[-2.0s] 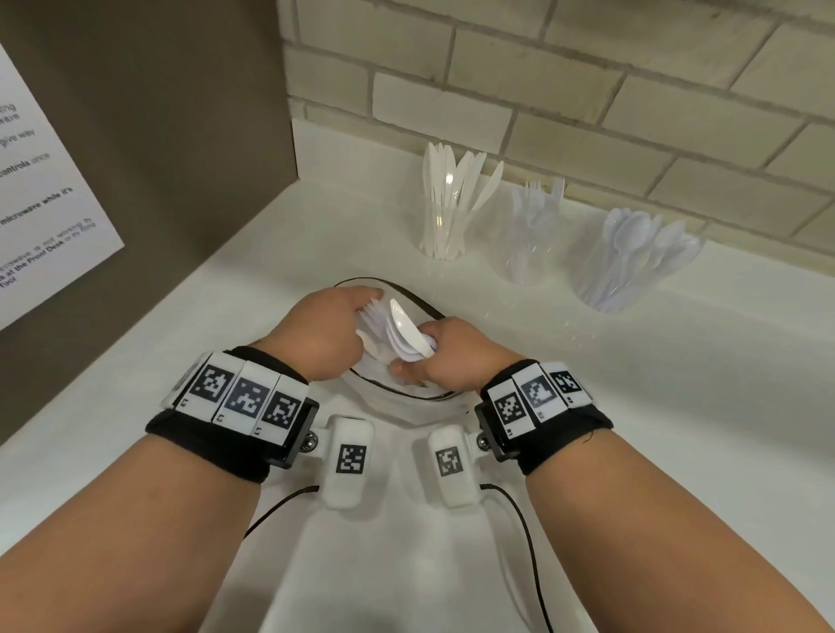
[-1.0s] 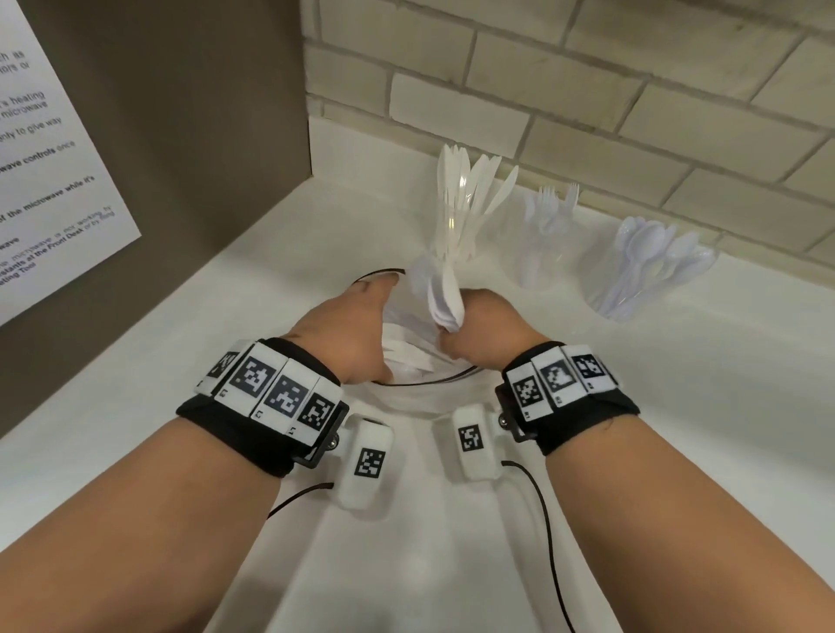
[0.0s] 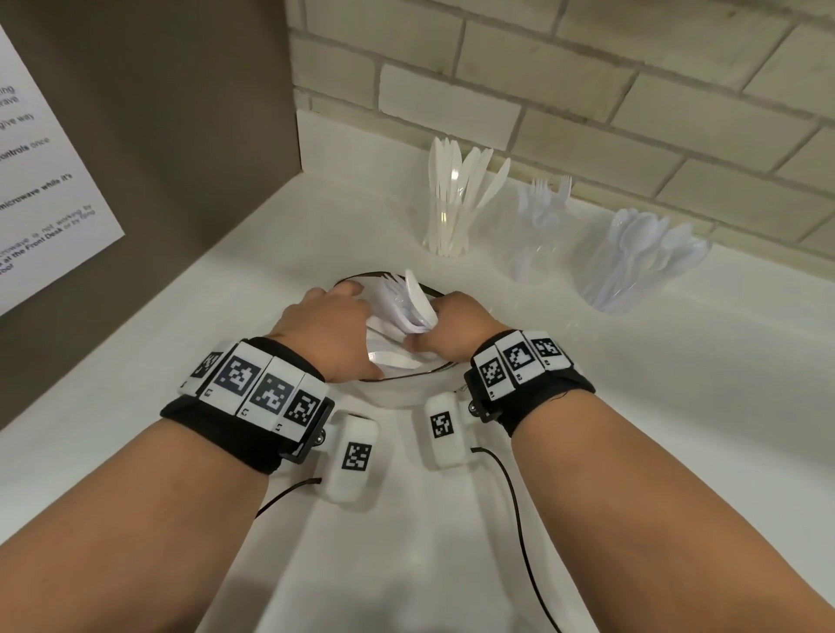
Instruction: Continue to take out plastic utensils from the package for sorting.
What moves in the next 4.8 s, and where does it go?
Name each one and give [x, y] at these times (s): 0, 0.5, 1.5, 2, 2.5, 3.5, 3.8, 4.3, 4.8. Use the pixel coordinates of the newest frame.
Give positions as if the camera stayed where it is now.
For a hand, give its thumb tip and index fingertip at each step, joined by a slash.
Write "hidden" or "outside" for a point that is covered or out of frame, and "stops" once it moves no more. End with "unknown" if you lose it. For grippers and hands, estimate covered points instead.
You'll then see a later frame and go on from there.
clear plastic bag with black zipper: [398, 363] [398, 363] [398, 363] [398, 363] [398, 363] [393, 338] [430, 353] stops
bunch of mixed plastic utensils: [404, 311] [398, 316] [392, 322] [391, 327] [395, 315] [450, 277] [510, 195] [489, 198] [477, 201]
left hand: [389, 376]/[374, 316] [377, 381]/[370, 328] [369, 377]/[365, 330] [354, 326]/[374, 302] [321, 348]/[343, 334] [363, 312]/[357, 308] [386, 206]/[409, 231] [427, 238]/[474, 278] [413, 232]/[464, 235]
right hand: [404, 343]/[420, 340] [404, 356]/[409, 338] [378, 354]/[392, 347] [369, 364]/[389, 356] [381, 350]/[394, 354] [418, 274]/[414, 280] [466, 171]/[475, 177] [446, 181]/[457, 172] [417, 219]/[429, 192]

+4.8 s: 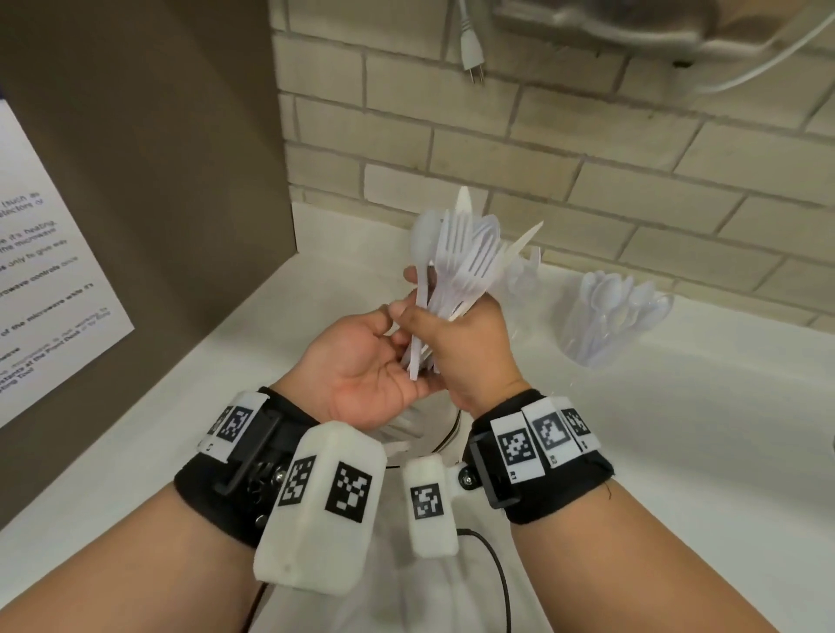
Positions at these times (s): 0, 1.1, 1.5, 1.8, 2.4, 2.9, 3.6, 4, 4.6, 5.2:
bunch of mixed plastic utensils: [450, 285] [382, 300] [400, 319] [346, 289] [391, 349] [383, 347] [392, 352] [388, 352] [388, 349] [404, 326]
few white plastic knives: hidden hidden hidden hidden hidden [464, 287] [448, 305] [443, 312] [471, 308] [463, 270]
left hand: [396, 313]/[443, 313] [430, 280]/[431, 300] [467, 362]/[450, 367] [388, 270]/[376, 307] [396, 299]/[449, 306] [411, 318]/[416, 338] [408, 304]/[435, 325] [409, 312]/[432, 329] [413, 336]/[417, 343] [392, 350]/[383, 339]
right hand: [398, 304]/[407, 281] [374, 369]/[370, 357] [368, 442]/[401, 418] [388, 358]/[407, 360] [396, 308]/[398, 317] [475, 258]/[463, 261] [406, 304]/[415, 322] [409, 317]/[409, 329] [464, 281]/[447, 281] [435, 247]/[435, 263]

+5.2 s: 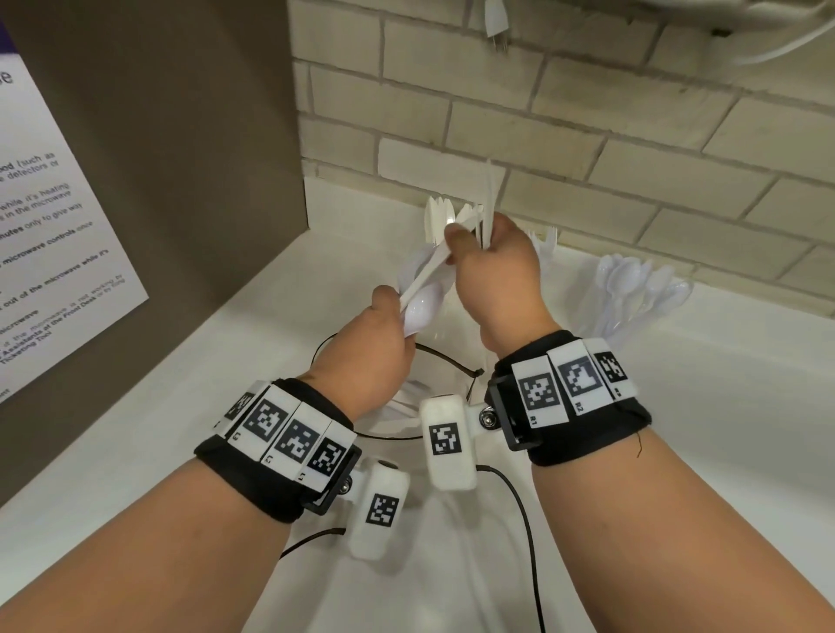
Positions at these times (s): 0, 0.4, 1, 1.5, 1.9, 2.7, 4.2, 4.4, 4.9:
bunch of mixed plastic utensils: [417, 303] [420, 311] [349, 285] [367, 295] [414, 313] [462, 328] [455, 354] [457, 355] [429, 347]
few white plastic knives: [480, 245] [498, 232] [497, 154] [459, 229] hidden hidden hidden hidden hidden
few translucent plastic forks: hidden hidden hidden hidden hidden hidden [524, 293] [516, 298] [567, 272]
left hand: [404, 327]/[395, 315] [405, 331]/[397, 322] [374, 265]/[383, 286] [389, 268]/[399, 291] [435, 287]/[457, 316] [480, 337]/[478, 348] [480, 344]/[496, 367] [482, 339]/[493, 384] [469, 328]/[462, 375]
right hand: [452, 222]/[451, 238] [488, 202]/[469, 221] [483, 153]/[472, 153] [465, 188]/[476, 173] [455, 243]/[450, 236] [493, 295]/[505, 301] [510, 293]/[507, 287] [492, 301]/[473, 299] [567, 246]/[561, 250]

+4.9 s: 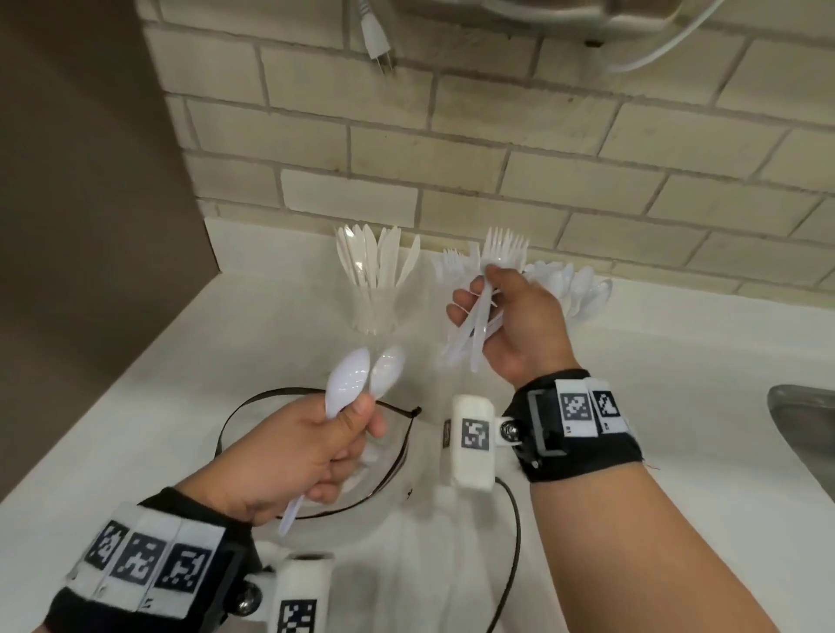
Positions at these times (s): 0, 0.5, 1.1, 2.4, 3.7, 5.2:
clear plastic bag with black zipper: [346, 470] [346, 470] [346, 470] [346, 470] [346, 470] [387, 442]
bunch of mixed plastic utensils: [342, 411] [308, 353] [309, 357] [314, 369] [341, 370] hidden
few translucent plastic forks: [488, 294] [498, 218] [476, 253] [457, 286] [459, 275] [456, 287]
left hand: [382, 385]/[386, 433] [337, 343]/[329, 397] [339, 339]/[338, 393] [343, 344]/[344, 396] [383, 342]/[355, 388] [377, 411]/[382, 395]
right hand: [482, 269]/[477, 274] [471, 231]/[487, 202] [460, 247]/[492, 196] [517, 259]/[505, 261] [480, 249]/[476, 229] [596, 242]/[604, 228]

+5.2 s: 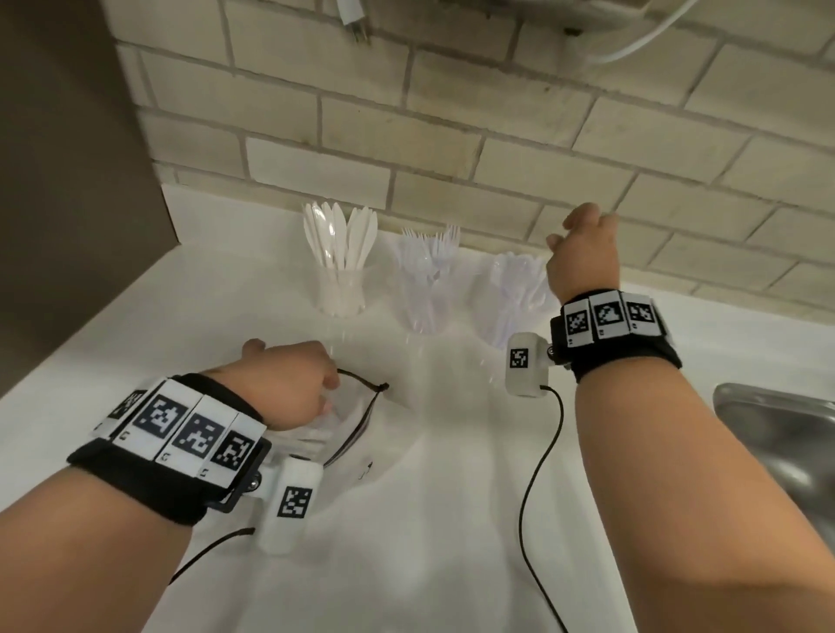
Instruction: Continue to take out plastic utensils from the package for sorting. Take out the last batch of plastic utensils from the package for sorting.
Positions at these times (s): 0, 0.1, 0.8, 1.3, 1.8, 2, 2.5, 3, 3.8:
clear plastic bag with black zipper: [337, 424] [346, 418] [306, 451] [295, 455] [266, 466] stops
bunch of mixed plastic utensils: [307, 435] [307, 435] [307, 435] [312, 419] [307, 429] [300, 429] [293, 429] [286, 427] [273, 433]
left hand: [334, 394]/[341, 378] [340, 383]/[357, 362] [282, 439]/[298, 421] [314, 448]/[312, 384] [307, 451]/[308, 393] [298, 454]/[296, 374] [293, 460]/[296, 372] [283, 452]/[281, 383] [258, 461]/[263, 391]
right hand: [564, 235]/[573, 222] [541, 260]/[552, 247] [346, 435]/[344, 409] [340, 443]/[352, 395] [318, 452]/[346, 406] [331, 446]/[338, 404] [298, 464]/[325, 422] [314, 441]/[329, 429] [311, 452]/[321, 443]

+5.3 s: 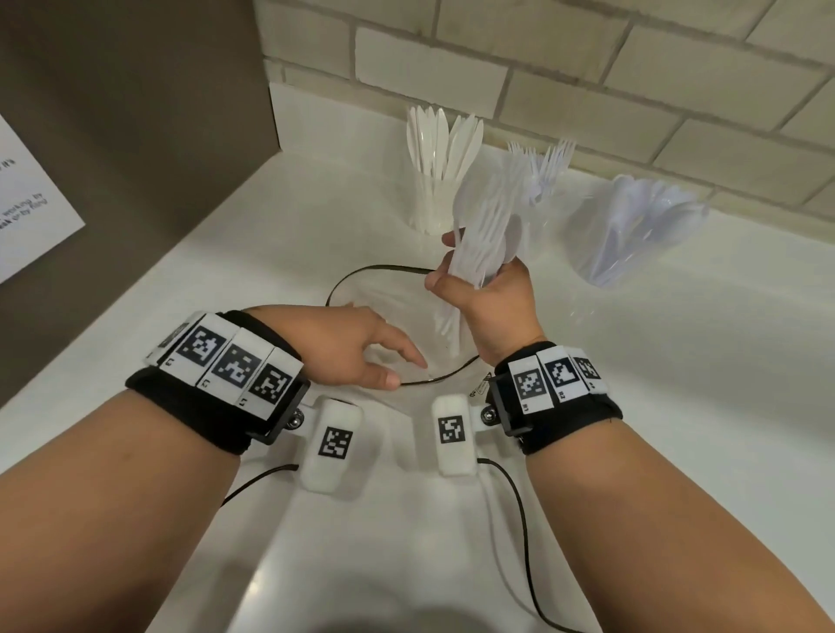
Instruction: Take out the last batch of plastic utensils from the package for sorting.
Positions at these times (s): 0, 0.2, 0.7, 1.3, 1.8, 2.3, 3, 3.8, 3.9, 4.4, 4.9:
clear plastic bag with black zipper: [402, 333] [400, 338] [405, 346] [405, 346] [349, 312] [304, 288] stops
bunch of mixed plastic utensils: [479, 255] [467, 272] [446, 273] [459, 283] [510, 240] [438, 269] [424, 221] [412, 256] stops
left hand: [400, 383]/[421, 365] [398, 394]/[406, 385] [455, 303]/[453, 194] [410, 224]/[412, 205] [277, 324]/[279, 295] [484, 270]/[479, 254] [490, 248]/[489, 240] [468, 264]/[457, 270] [451, 236]/[458, 262] [445, 245]/[443, 267] [438, 243]/[453, 260]
right hand: [429, 276]/[441, 253] [425, 294]/[439, 281] [403, 310]/[422, 269] [421, 299]/[424, 285] [468, 241]/[475, 222] [399, 310]/[384, 274] [401, 312]/[390, 291] [417, 228]/[429, 241] [432, 229]/[430, 238] [430, 214]/[439, 234] [432, 220]/[446, 221]

